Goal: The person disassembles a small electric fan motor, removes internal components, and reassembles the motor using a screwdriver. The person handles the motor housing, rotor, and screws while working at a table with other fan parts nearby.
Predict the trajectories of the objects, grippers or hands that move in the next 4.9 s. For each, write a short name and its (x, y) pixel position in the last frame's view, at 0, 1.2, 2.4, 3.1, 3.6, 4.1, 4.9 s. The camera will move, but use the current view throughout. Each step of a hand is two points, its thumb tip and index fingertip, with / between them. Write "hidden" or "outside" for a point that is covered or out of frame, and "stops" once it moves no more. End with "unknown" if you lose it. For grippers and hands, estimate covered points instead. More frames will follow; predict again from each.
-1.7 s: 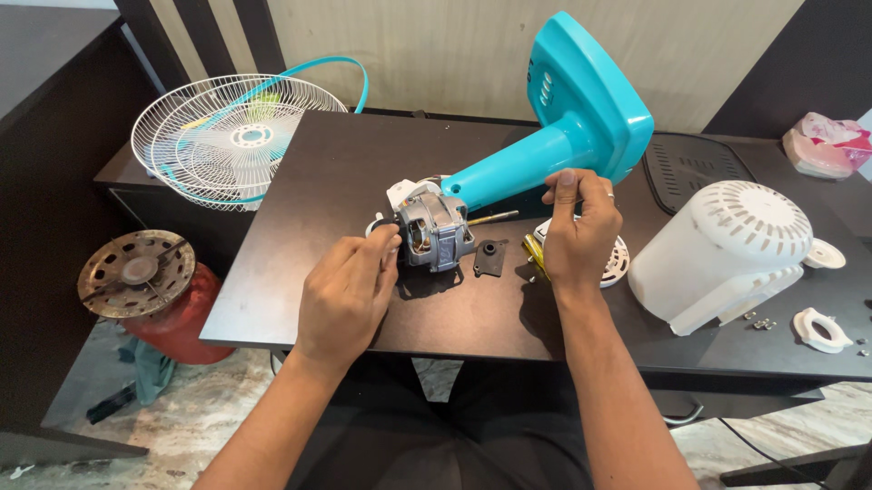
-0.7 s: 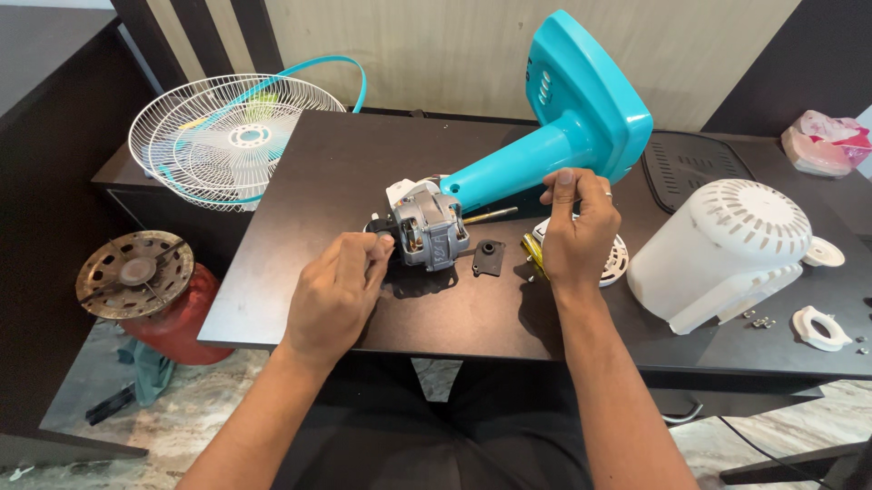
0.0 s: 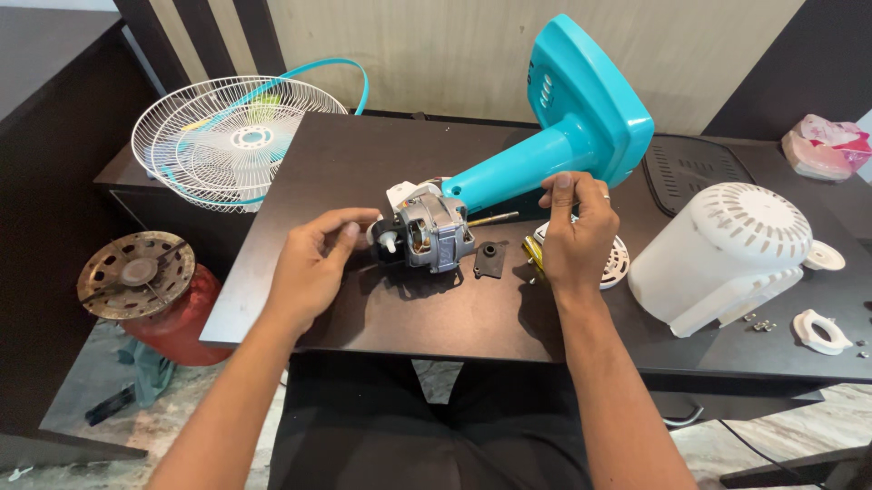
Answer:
left hand: (361, 227)/(378, 214) (385, 216)/(388, 226) (366, 227)/(389, 213) (368, 261)/(393, 215) (374, 253)/(390, 217) (348, 174)/(354, 219) (372, 245)/(374, 219)
right hand: (562, 173)/(545, 186) (552, 176)/(538, 187) (513, 218)/(512, 200) (510, 204)/(513, 210) (528, 177)/(521, 198) (540, 181)/(541, 182) (486, 275)/(494, 253)

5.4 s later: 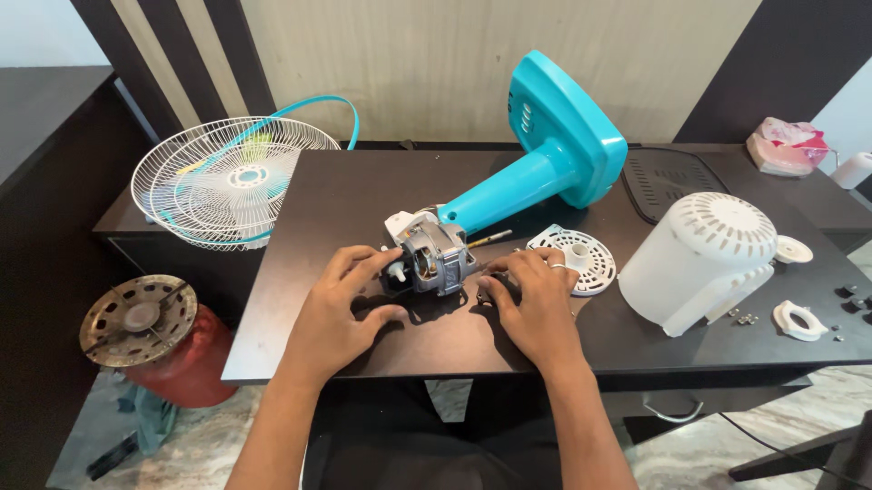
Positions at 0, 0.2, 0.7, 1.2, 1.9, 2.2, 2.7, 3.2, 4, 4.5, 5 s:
black gearbox cover plate: (488, 283) (488, 283) (488, 283) (490, 285) (455, 289) (411, 289) (408, 282) (409, 279) (406, 278) stops
left hand: (404, 316)/(397, 252) (398, 302)/(398, 248) (396, 301)/(396, 245) (398, 302)/(394, 245) (404, 310)/(401, 255) (396, 308)/(402, 253) (400, 310)/(401, 254) (385, 311)/(403, 256) (399, 298)/(403, 255) stops
right hand: (483, 287)/(492, 274) (487, 278)/(499, 266) (516, 246)/(541, 214) (497, 264)/(503, 239) (471, 299)/(456, 265) (426, 292)/(433, 267) (426, 286)/(430, 277) (418, 283)/(420, 268) (420, 297)/(418, 268) (418, 300)/(416, 271) (705, 326)/(739, 308)

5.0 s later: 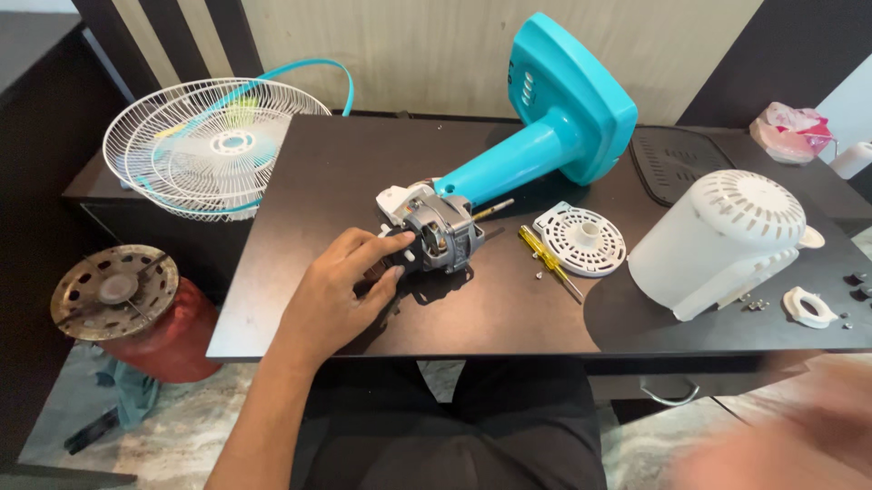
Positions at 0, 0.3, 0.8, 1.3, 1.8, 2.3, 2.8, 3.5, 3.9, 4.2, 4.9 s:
small silver screw: (538, 275) (538, 275) (538, 275) (483, 263) (421, 250) stops
right hand: (736, 307)/(777, 287) (806, 242)/(848, 212) (607, 266)/(607, 248) (531, 263)/(532, 255) (421, 252)/(427, 237) (428, 252)/(430, 236) (423, 255)/(423, 238) stops

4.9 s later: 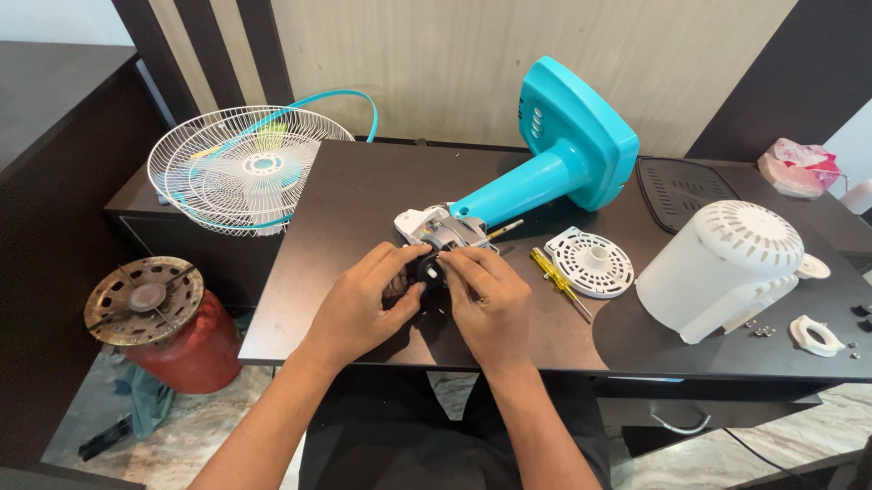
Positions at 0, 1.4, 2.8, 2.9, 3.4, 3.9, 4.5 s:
yellow-handled screwdriver: (560, 282) (560, 282) (560, 282) (560, 282) (559, 281) (577, 276) (492, 265)
right hand: (445, 263)/(445, 253) (445, 264)/(454, 246) (437, 264)/(450, 237) (451, 266)/(461, 244) (550, 297)/(560, 270) (594, 299)/(589, 257) (486, 288)/(518, 220)

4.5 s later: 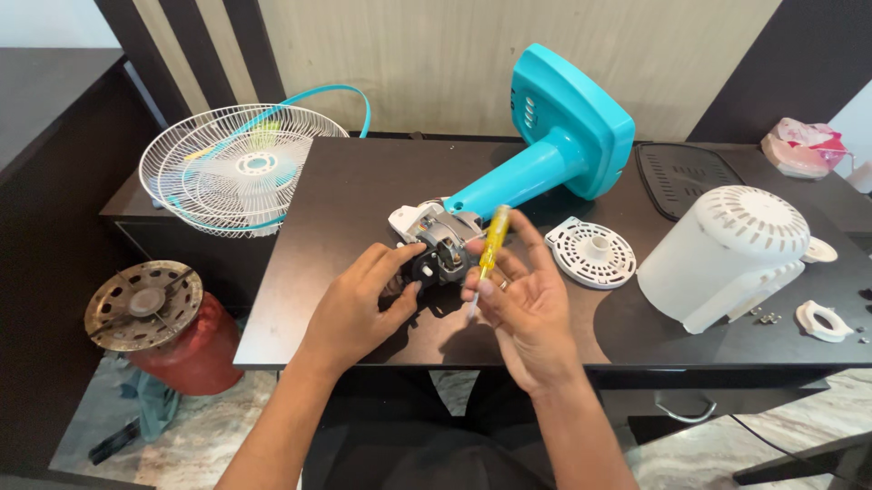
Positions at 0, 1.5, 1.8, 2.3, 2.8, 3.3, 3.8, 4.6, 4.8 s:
yellow-handled screwdriver: (488, 261) (483, 274) (477, 279) (472, 282) (470, 284) (457, 268) (450, 271) (456, 276) (448, 278)
right hand: (482, 285)/(514, 214) (486, 279)/(511, 240) (477, 287)/(495, 257) (481, 293)/(494, 256) (461, 296)/(478, 266) (451, 291)/(469, 268) (464, 303)/(460, 270) (452, 294)/(483, 289) (453, 299)/(470, 283)

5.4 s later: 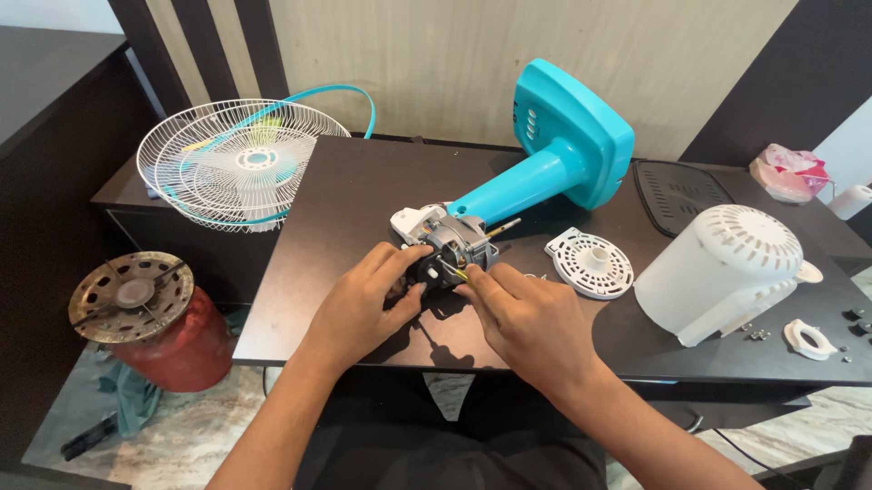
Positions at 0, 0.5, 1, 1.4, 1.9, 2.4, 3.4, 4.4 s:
right hand: (460, 294)/(469, 268) (465, 296)/(467, 270) (463, 291)/(471, 266) (458, 283)/(472, 280) (463, 288)/(476, 274) (468, 277)/(475, 285) (476, 292)/(471, 268) (462, 282)/(468, 276)

